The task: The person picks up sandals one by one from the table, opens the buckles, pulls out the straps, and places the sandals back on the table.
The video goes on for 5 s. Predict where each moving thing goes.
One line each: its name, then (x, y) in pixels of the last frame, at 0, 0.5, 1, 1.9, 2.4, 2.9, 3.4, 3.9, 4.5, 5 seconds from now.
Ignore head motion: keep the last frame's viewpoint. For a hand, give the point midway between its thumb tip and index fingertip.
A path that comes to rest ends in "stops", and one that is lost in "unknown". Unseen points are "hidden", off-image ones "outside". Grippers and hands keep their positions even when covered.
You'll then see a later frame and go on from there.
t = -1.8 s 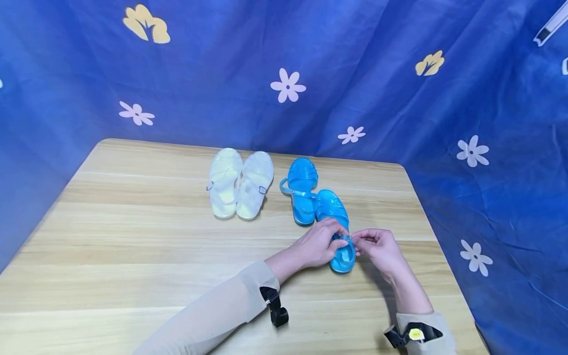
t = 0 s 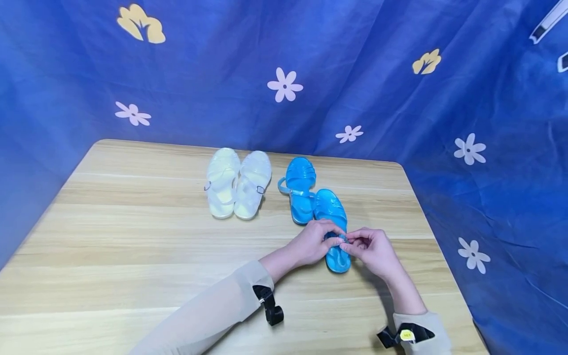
left hand: (329, 238) (331, 238) (328, 237) (327, 239) (330, 243) (327, 246) (325, 241) (324, 232) (317, 225) (323, 230)

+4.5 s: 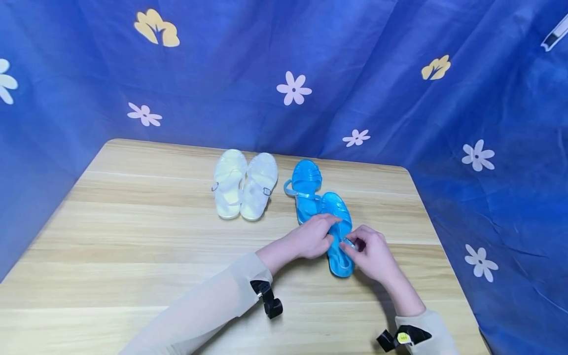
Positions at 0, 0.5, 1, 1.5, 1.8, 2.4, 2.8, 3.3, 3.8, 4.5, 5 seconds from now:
left hand: (322, 228) (328, 233) (326, 246) (324, 244) (327, 244) (320, 240) (332, 237) (330, 244) (323, 241) (319, 236) (321, 253)
right hand: (329, 244) (330, 246) (329, 248) (329, 249) (332, 248) (336, 249) (335, 250) (335, 250) (336, 250) (339, 245) (340, 256)

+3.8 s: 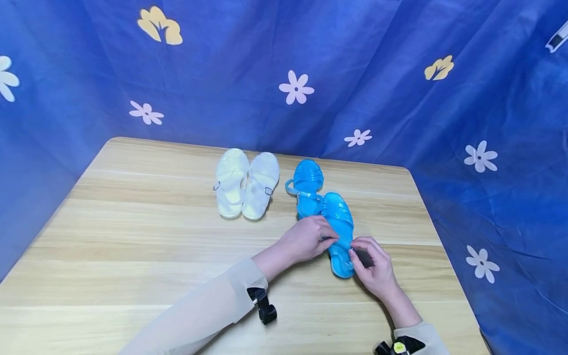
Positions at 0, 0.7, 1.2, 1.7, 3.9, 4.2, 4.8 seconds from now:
blue jelly sandal: (340, 235) (340, 234) (340, 235) (342, 233) (340, 196) stops
left hand: (324, 241) (320, 236) (322, 252) (325, 250) unknown
right hand: (337, 250) (340, 245) (341, 256) (342, 254) (338, 211) (339, 212) (319, 209)

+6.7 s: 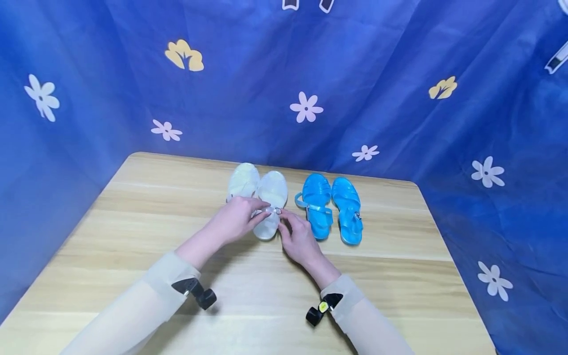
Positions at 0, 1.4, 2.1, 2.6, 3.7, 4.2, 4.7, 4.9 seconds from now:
white jelly sandal: (271, 205) (268, 229) (267, 244) (267, 251) stops
left hand: (255, 210) (247, 243) (244, 261) (243, 269) (261, 263) stops
right hand: (263, 220) (265, 249) (264, 268) (263, 274) (265, 260) stops

